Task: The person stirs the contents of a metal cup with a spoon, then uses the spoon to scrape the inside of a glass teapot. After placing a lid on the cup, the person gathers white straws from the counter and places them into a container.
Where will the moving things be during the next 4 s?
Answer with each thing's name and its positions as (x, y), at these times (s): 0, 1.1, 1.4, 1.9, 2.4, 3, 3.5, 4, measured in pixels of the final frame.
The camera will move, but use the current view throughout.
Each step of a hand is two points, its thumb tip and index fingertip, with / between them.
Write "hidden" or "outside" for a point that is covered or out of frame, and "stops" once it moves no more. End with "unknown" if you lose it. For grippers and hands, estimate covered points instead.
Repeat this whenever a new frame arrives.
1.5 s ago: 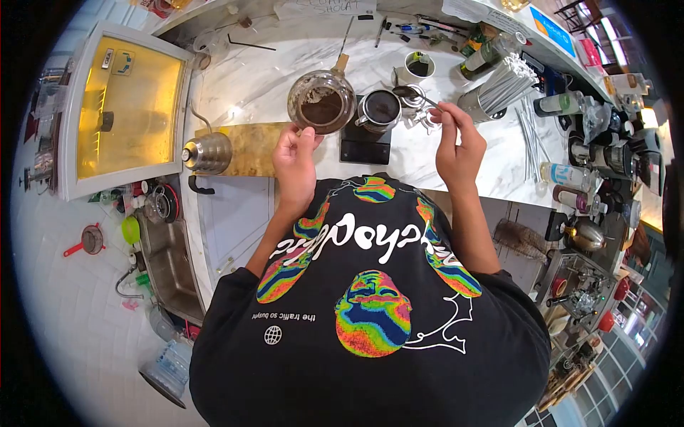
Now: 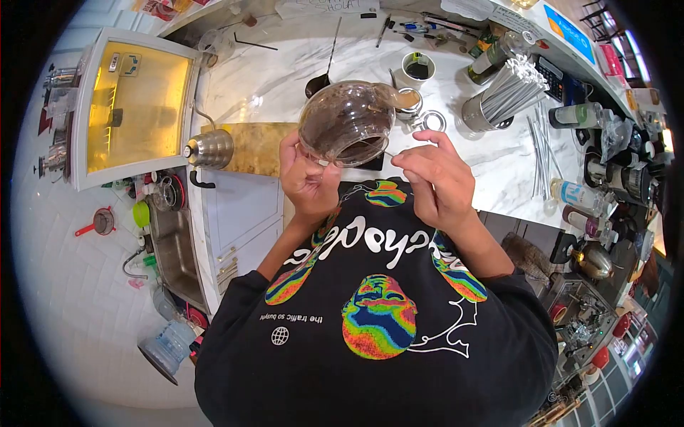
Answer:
glass teapot: (346, 122) (329, 113) (307, 109) (308, 111) (327, 122) (323, 136) (320, 132) (318, 131)
short metal spoon: (383, 153) (373, 124) (402, 110) (400, 110) (367, 142) (353, 168) stops
left hand: (339, 157)/(324, 171) (322, 146)/(314, 162) (302, 137)/(301, 154) (301, 138)/(301, 155) (320, 157)/(310, 174) (318, 170)/(306, 182) stops
right hand: (404, 165)/(400, 156) (407, 119)/(394, 114) (441, 110)/(429, 104) (414, 119)/(412, 110) (398, 153)/(392, 143) (372, 183)/(366, 173) stops

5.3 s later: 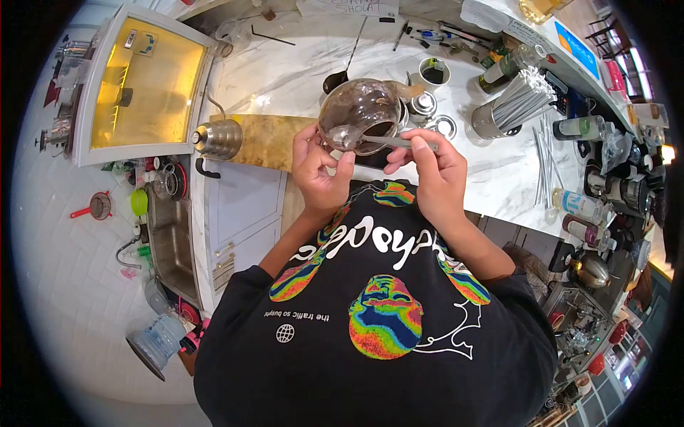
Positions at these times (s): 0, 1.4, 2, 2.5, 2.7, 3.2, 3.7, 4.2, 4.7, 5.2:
glass teapot: (360, 114) (336, 104) (351, 123) (351, 124) (354, 125) (354, 126) (356, 123) (364, 116) (345, 107) (325, 109)
short metal spoon: (379, 140) (433, 138) (381, 157) (380, 160) (387, 159) (386, 161) (389, 160) (389, 144) (412, 124) (416, 108)
left hand: (350, 149)/(335, 164) (326, 140)/(322, 155) (343, 158)/(331, 171) (344, 160)/(332, 172) (345, 161)/(333, 172) (346, 162)/(334, 173) (348, 160)/(336, 172) (355, 152)/(339, 165) (342, 139)/(332, 156) (319, 136)/(319, 152)
right hand: (415, 139)/(400, 132) (440, 153)/(444, 147) (399, 177)/(395, 166) (399, 183)/(394, 169) (403, 182)/(400, 169) (406, 183)/(400, 170) (406, 176)/(402, 168) (417, 149)/(405, 140) (447, 124)/(430, 118) (437, 115)/(431, 109)

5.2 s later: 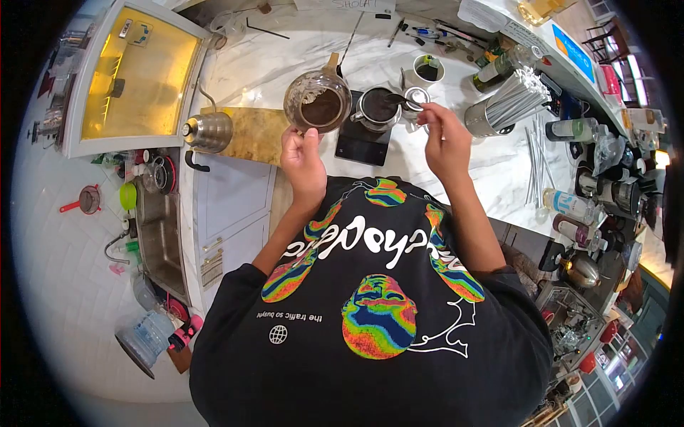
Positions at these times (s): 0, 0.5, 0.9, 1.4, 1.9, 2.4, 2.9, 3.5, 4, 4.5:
glass teapot: (317, 101) (330, 109) (340, 121) (344, 120) (348, 120) (347, 118) (350, 119) (351, 114) (343, 104) (320, 97)
short metal spoon: (410, 102) (397, 124) (377, 154) (380, 149) (389, 144) (388, 142) (390, 144) (376, 139) (394, 120) (406, 105)
left hand: (311, 129)/(311, 145) (322, 142)/(312, 159) (331, 159)/(317, 170) (334, 156)/(318, 168) (337, 155)/(321, 164) (336, 154)/(321, 164) (337, 155)/(322, 166) (340, 149)/(323, 162) (335, 138)/(322, 151) (306, 128)/(305, 143)
right hand: (430, 111)/(425, 104) (428, 144)/(424, 136) (393, 169)/(389, 162) (396, 165)/(394, 156) (405, 162)/(403, 153) (406, 160)/(404, 151) (410, 161)/(406, 152) (404, 137)/(391, 135) (434, 115)/(416, 112) (425, 115)/(421, 107)

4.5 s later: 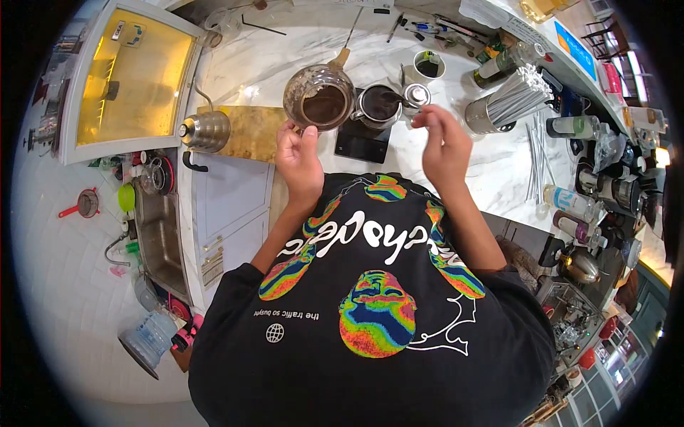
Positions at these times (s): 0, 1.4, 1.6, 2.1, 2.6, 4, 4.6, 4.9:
glass teapot: (320, 96) (280, 88) (288, 83) (298, 77) stops
short metal spoon: (407, 104) (282, 73) (291, 68) (302, 62) stops
long twisted bar spoon: (352, 31) (352, 31) (352, 31) (352, 31) (349, 38) (409, 121) (425, 130) (421, 128)
left hand: (305, 128)/(305, 144) (270, 98)/(270, 111) (277, 91)/(275, 105) (288, 86)/(287, 99) (289, 90)/(284, 99) (357, 114)/(354, 112) (359, 111)/(359, 114) (359, 110)/(359, 115)
right hand: (428, 115)/(423, 107) (388, 117)/(396, 95) (389, 80)/(401, 66) (351, 23)/(382, 23) (348, 25)/(353, 41) (426, 141)/(423, 137) (441, 146)/(437, 143) (437, 144)/(432, 142)

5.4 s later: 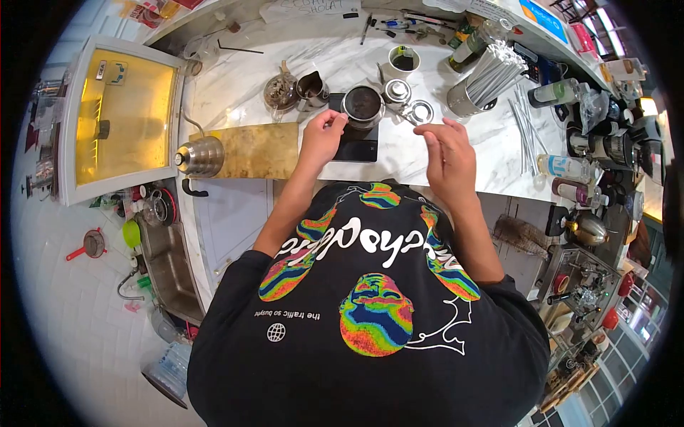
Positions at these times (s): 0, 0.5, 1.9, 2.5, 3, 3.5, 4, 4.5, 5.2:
long twisted bar spoon: (406, 120) (392, 124) (383, 122) (379, 128) (389, 127) (384, 129) (388, 123) stops
right hand: (424, 132)/(419, 130) (411, 139)/(409, 134) (404, 140)/(398, 138) (399, 145)/(394, 142) (406, 143)/(402, 138) (405, 144)/(399, 141) (408, 139)/(403, 137) (415, 141)/(409, 139) (414, 136)/(407, 134)

